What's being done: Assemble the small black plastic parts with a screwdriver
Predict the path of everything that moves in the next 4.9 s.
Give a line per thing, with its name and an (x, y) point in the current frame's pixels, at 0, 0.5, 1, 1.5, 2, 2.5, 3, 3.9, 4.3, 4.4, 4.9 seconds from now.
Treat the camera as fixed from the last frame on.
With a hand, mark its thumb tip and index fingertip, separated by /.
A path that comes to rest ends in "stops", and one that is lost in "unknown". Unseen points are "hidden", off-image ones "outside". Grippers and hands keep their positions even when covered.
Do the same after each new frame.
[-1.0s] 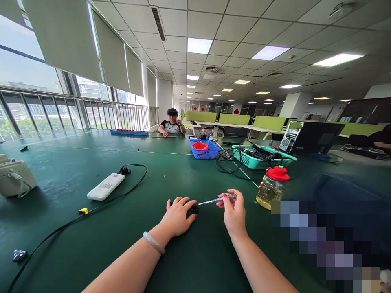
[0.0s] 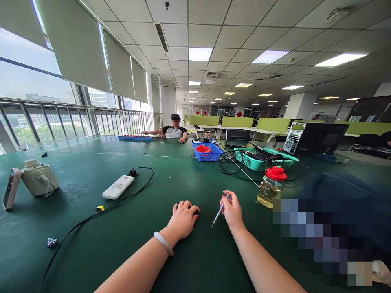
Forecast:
slim silver screwdriver: (221, 210) (217, 206) (244, 232) (231, 247) (223, 219) (223, 221) (223, 222) (223, 222) (223, 223) (222, 222) (212, 209)
black plastic housing: (195, 212) (131, 213) (116, 210) (111, 211) (110, 219) (110, 217) (108, 218) (112, 215) (111, 216) (110, 215) (190, 206)
left hand: (197, 215)/(199, 213) (133, 213)/(136, 211) (119, 209)/(121, 205) (111, 205)/(115, 203) (105, 208)/(109, 207) (109, 209)/(110, 209) (110, 219)/(102, 213) (110, 219)/(121, 202) (110, 218)/(117, 204) (111, 216)/(117, 204) (187, 209)/(195, 199)
right hand: (221, 193)/(223, 193) (210, 187)/(217, 192) (236, 210)/(246, 222) (214, 228)/(224, 242) (211, 193)/(217, 202) (212, 195)/(217, 205) (210, 197)/(217, 206) (211, 197)/(217, 205) (211, 196)/(216, 205) (213, 194)/(216, 205) (215, 187)/(211, 203)

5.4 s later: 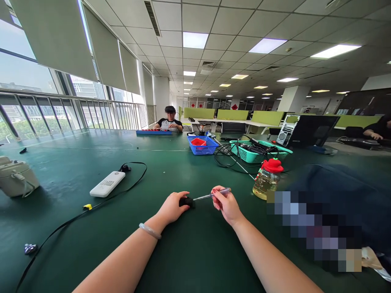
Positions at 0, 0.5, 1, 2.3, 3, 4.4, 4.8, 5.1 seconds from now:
slim silver screwdriver: (212, 195) (204, 206) (196, 219) (198, 216) (212, 195) (203, 204) (201, 209) (199, 210)
right hand: (211, 189)/(213, 194) (199, 206)/(198, 211) (193, 217)/(192, 221) (190, 213)/(196, 219) (205, 190)/(207, 196) (198, 200)/(199, 209) (198, 208)/(196, 212) (196, 209)/(195, 213)

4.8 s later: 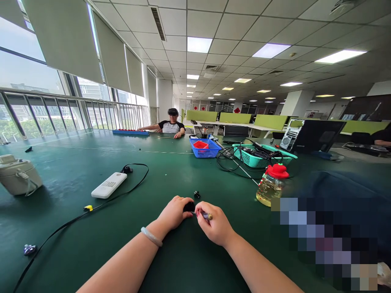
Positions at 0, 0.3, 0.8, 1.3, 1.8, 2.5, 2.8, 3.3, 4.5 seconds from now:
slim silver screwdriver: (203, 214) (201, 215) (205, 208) (209, 202) (211, 197) (208, 203) (217, 198) (216, 199) (214, 200)
black plastic housing: (189, 208) (188, 208) (190, 208) (191, 208) (190, 208) (185, 205) (191, 210) (167, 220) hidden
small black plastic insert: (197, 195) (197, 195) (197, 195) (197, 195) (197, 195) (189, 202) hidden hidden hidden
left hand: (192, 215)/(194, 203) (193, 215)/(194, 203) (192, 214)/(194, 203) (189, 205)/(195, 197) (186, 203)/(187, 200) (189, 206)/(187, 197) (193, 212)/(196, 209) (166, 223)/(171, 218) unknown
right hand: (200, 213)/(198, 218) (198, 214)/(197, 218) (201, 206)/(200, 212) (209, 196)/(207, 202) (209, 198)/(207, 197) (208, 198)/(205, 202) (218, 193)/(215, 197) (218, 194)/(214, 198) (216, 195)/(213, 199)

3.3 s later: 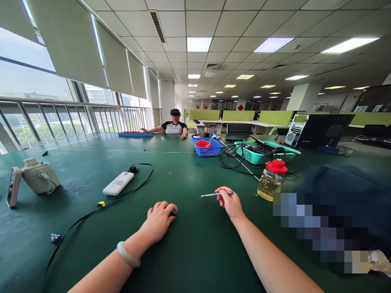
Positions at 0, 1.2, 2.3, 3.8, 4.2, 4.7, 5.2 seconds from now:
black plastic housing: (172, 214) hidden (105, 202) (111, 207) stops

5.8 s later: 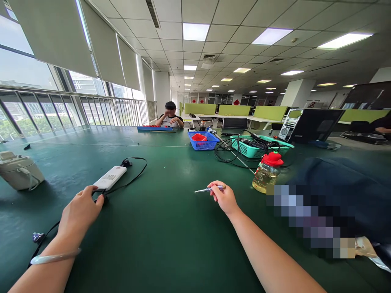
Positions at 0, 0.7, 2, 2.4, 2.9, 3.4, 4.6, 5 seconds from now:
slim silver screwdriver: (210, 189) (210, 189) (209, 191) (205, 197) (196, 209) (195, 213) (198, 209) (197, 210)
black plastic housing: (101, 198) (104, 199) (190, 196) stops
left hand: (104, 193)/(98, 189) (109, 196)/(103, 192) (191, 200)/(194, 186) (192, 201)/(196, 193) (189, 201)/(195, 192) stops
right hand: (211, 184)/(208, 189) (210, 185)/(208, 189) (208, 187)/(206, 192) (202, 196)/(200, 201) (192, 207)/(192, 212) (190, 209)/(192, 214) (193, 205)/(194, 210) (193, 205)/(194, 211)

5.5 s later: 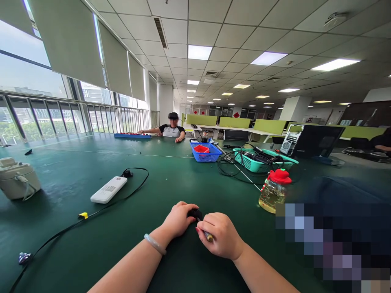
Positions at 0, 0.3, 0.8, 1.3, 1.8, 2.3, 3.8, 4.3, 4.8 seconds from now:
slim silver screwdriver: (205, 230) (204, 231) (201, 235) (209, 230) (203, 237) (198, 239) (210, 217) (215, 209) (216, 213)
small black plastic insert: hidden hidden hidden hidden hidden hidden (197, 205) (208, 200) (208, 200)
left hand: (192, 219)/(198, 208) (192, 219)/(198, 207) (191, 218)/(197, 206) (193, 216)/(197, 207) (192, 215)/(196, 205) (190, 214)/(194, 203) (192, 214)/(195, 200) (193, 218)/(196, 207) (194, 219)/(196, 206)
right hand: (199, 226)/(200, 232) (199, 228)/(199, 234) (197, 231)/(200, 237) (203, 226)/(205, 232) (203, 235)/(201, 235) (196, 236)/(195, 237) (205, 213)/(205, 223) (214, 200)/(211, 210) (211, 204)/(208, 218)

